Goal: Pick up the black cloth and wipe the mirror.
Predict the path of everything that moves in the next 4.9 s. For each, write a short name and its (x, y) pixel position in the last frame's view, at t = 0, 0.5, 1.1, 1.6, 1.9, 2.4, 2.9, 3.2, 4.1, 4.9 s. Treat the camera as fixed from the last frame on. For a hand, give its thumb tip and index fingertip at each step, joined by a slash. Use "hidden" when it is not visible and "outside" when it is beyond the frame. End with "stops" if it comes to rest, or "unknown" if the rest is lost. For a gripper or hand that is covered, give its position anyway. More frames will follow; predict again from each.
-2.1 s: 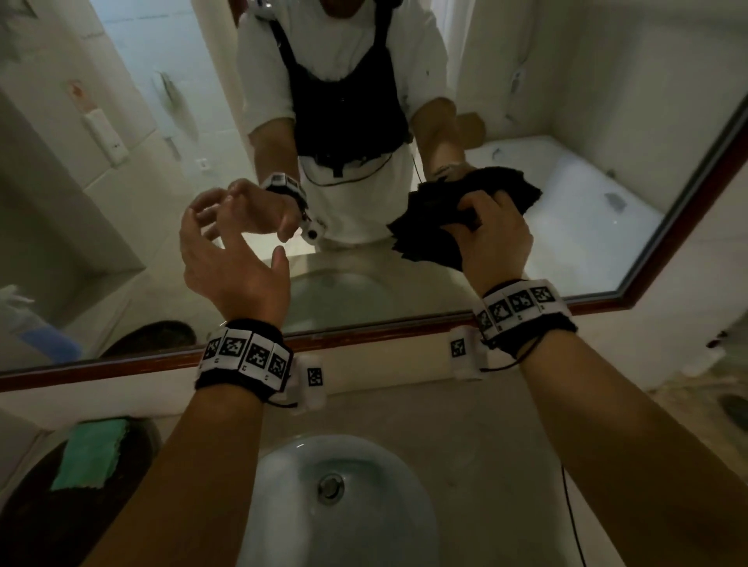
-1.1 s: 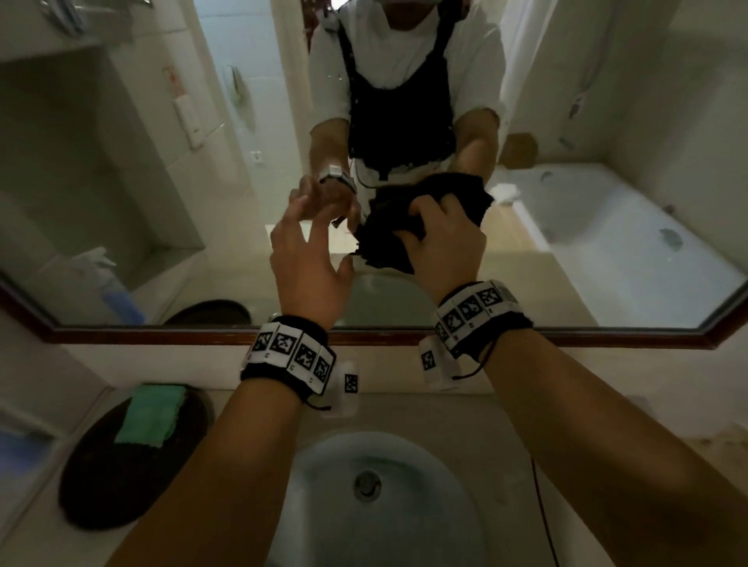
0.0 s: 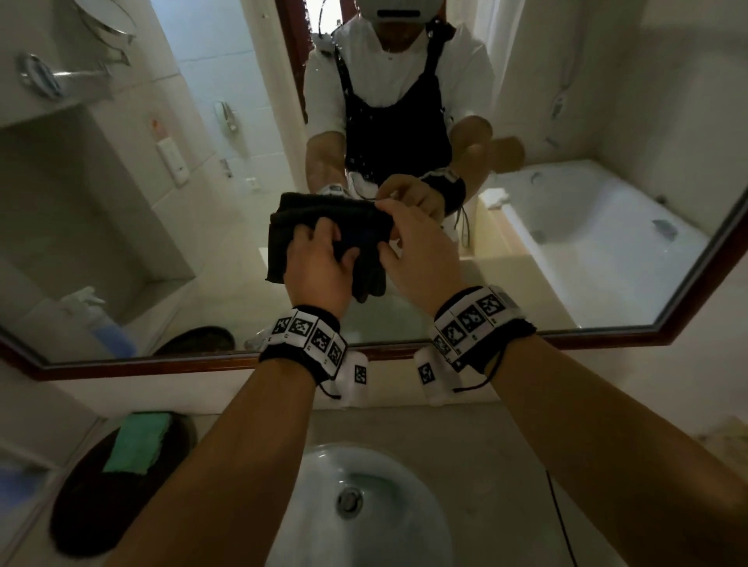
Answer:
black cloth: (327, 242) (229, 254) (183, 256) (263, 220) (198, 144) (269, 133) (387, 130) (315, 73) (484, 100) outside
left hand: (353, 249)/(337, 242) (251, 256)/(233, 249) (209, 258)/(189, 252) (291, 217)/(269, 208) (226, 139)/(196, 135) (303, 129)/(275, 119) (418, 123)/(393, 110) (352, 59)/(318, 52) (431, 86)/(447, 63) (118, 89)/outside
right hand: (383, 242)/(380, 203) (325, 245)/(363, 178) (328, 243)/(369, 175) (352, 171)/(382, 86) (333, 126)/(369, 13) (427, 92)/outside (467, 133)/(549, 23) (466, 134)/(548, 22) (463, 126)/(490, 40) outside

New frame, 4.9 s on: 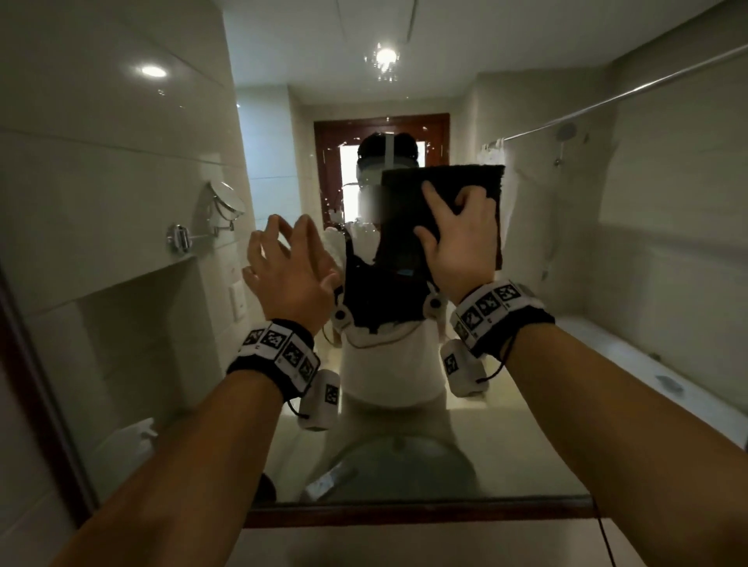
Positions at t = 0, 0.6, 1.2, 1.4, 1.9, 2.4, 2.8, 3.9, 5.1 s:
black cloth: (442, 222) (474, 211) (635, 208) (630, 203) (557, 147) (420, 131) (578, 127) (412, 93) (440, 163)
left hand: (329, 278)/(299, 221) (347, 260)/(311, 214) (387, 238)/(353, 185) (386, 238)/(354, 186) (353, 234)/(334, 176) (351, 233)/(326, 179) (368, 222)/(325, 164) (274, 213)/(254, 170) (233, 244)/(192, 188)
right hand: (420, 229)/(433, 186) (446, 226)/(470, 172) (596, 214)/(636, 169) (585, 212)/(618, 170) (508, 158)/(533, 103) (384, 164)/(380, 108) (530, 141)/(557, 84) (367, 121)/(371, 54) (401, 186)/(413, 126)

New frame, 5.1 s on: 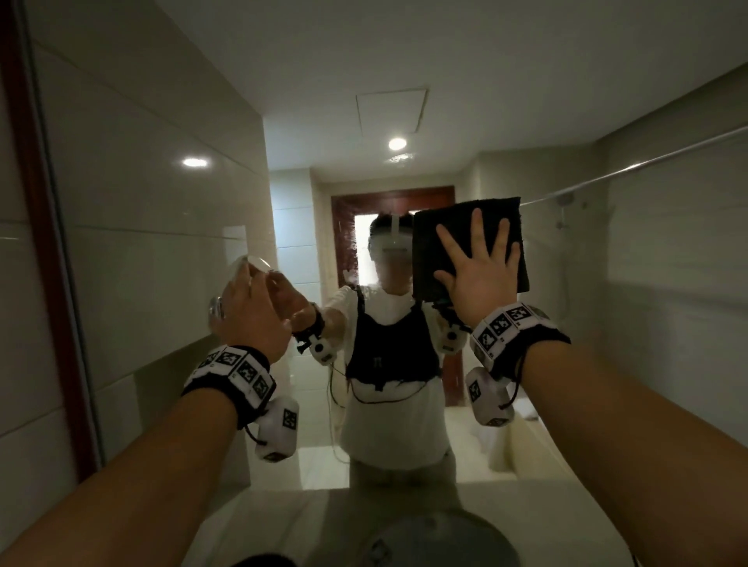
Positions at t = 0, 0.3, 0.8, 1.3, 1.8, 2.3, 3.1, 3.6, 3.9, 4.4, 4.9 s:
black cloth: (469, 250) (482, 251) (443, 228) (323, 219) (279, 225) (354, 231) (210, 225) (206, 234) (241, 237) (167, 247) (117, 225)
left hand: (289, 321)/(258, 275) (283, 322)/(260, 282) (258, 305)/(246, 272) (216, 307)/(184, 273) (203, 318)/(180, 283) (205, 315)/(166, 288) (169, 324)/(128, 297) (160, 336)/(130, 307) (156, 335)/(112, 312) (118, 336)/(104, 321) (97, 343)/(93, 345)
right hand: (436, 269)/(444, 222) (444, 271)/(453, 227) (406, 239)/(420, 196) (290, 236)/(295, 192) (250, 248)/(249, 204) (321, 242)/(333, 199) (179, 251)/(172, 207) (176, 262)/(169, 220) (213, 262)/(207, 219) (140, 280)/(124, 238) (85, 257)/(68, 217)

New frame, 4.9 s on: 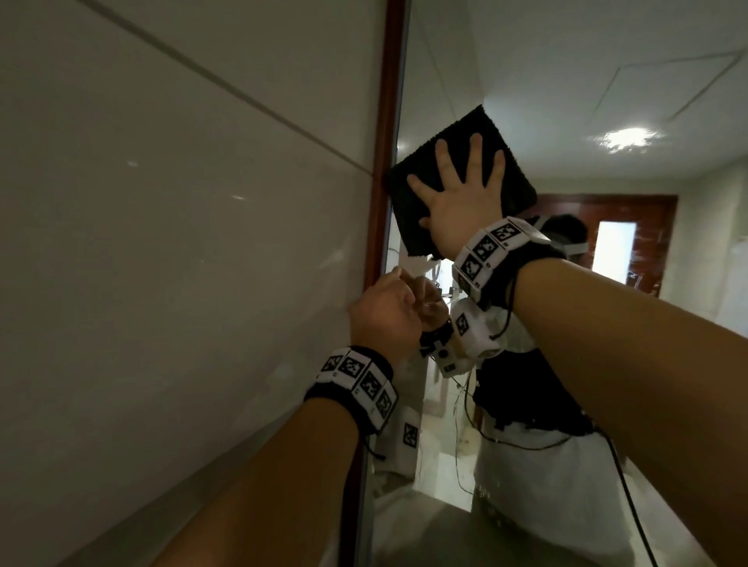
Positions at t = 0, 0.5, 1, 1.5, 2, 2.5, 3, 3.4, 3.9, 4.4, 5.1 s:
black cloth: (458, 185) (451, 239) (450, 262) (453, 265) (455, 265) (593, 280) (465, 286) (430, 312) (452, 345) (612, 391) (471, 396)
left hand: (409, 312)/(412, 315) (403, 289)/(418, 261) (479, 280)/(447, 239) (482, 282)/(465, 233) (484, 287)/(465, 234) (628, 320)/(642, 251) (494, 314)/(479, 256) (456, 338)/(437, 287) (485, 381)/(466, 326) (659, 446)/(653, 375) (499, 440)/(478, 381)
right hand: (416, 216)/(411, 171) (425, 273)/(411, 224) (512, 282)/(493, 237) outside outside (747, 318)/outside outside (735, 330)/outside (735, 426)/outside (723, 427)/outside (676, 478)/(726, 401)

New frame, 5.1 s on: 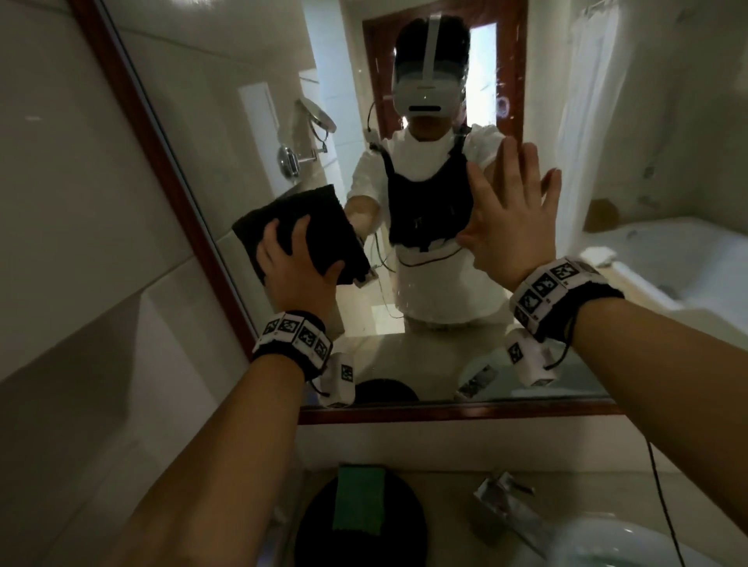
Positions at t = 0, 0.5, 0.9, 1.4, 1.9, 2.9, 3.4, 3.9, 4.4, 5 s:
black cloth: (302, 237) (276, 275) (311, 289) (407, 272) (357, 302) (326, 380) (380, 368) (337, 369) (320, 362) (417, 285)
left hand: (338, 264)/(303, 222) (308, 301)/(274, 259) (344, 314)/(313, 275) (444, 304)/(424, 254) (391, 330)/(363, 290) (364, 394)/(323, 376) (422, 381)/(386, 356) (357, 379)/(333, 359) (338, 376)/(313, 356) (443, 295)/(415, 262)
right hand: (459, 237)/(476, 161) (461, 235)/(478, 164) (490, 250)/(499, 191) (492, 268)/(504, 201) (466, 323)/(466, 268) (445, 322)/(466, 274) (450, 328)/(465, 276) (448, 325)/(466, 275) (451, 327)/(464, 276) (556, 274)/(556, 219)

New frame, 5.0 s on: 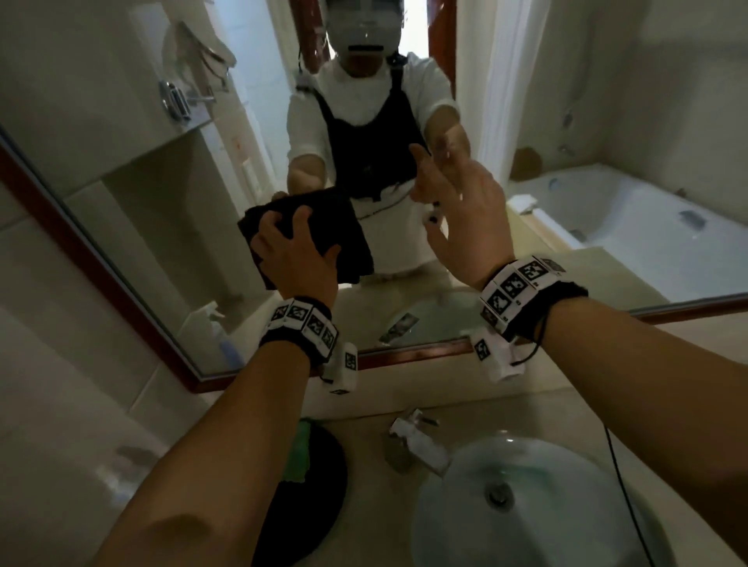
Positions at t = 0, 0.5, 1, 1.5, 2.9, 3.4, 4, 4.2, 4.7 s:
black cloth: (306, 238) (291, 147) (297, 78) (439, 44) outside outside outside outside (204, 12)
left hand: (335, 247)/(302, 214) (323, 158)/(280, 107) (335, 92)/(292, 24) (468, 55)/outside (172, 68)/outside (178, 56)/(128, 1) (115, 62)/outside (121, 44)/outside (133, 48)/(119, 28)
right hand: (435, 219)/(431, 162) (450, 120)/(470, 25) (454, 119)/(470, 30) (479, 74)/(466, 12) outside outside outside outside (194, 91)/(140, 21)

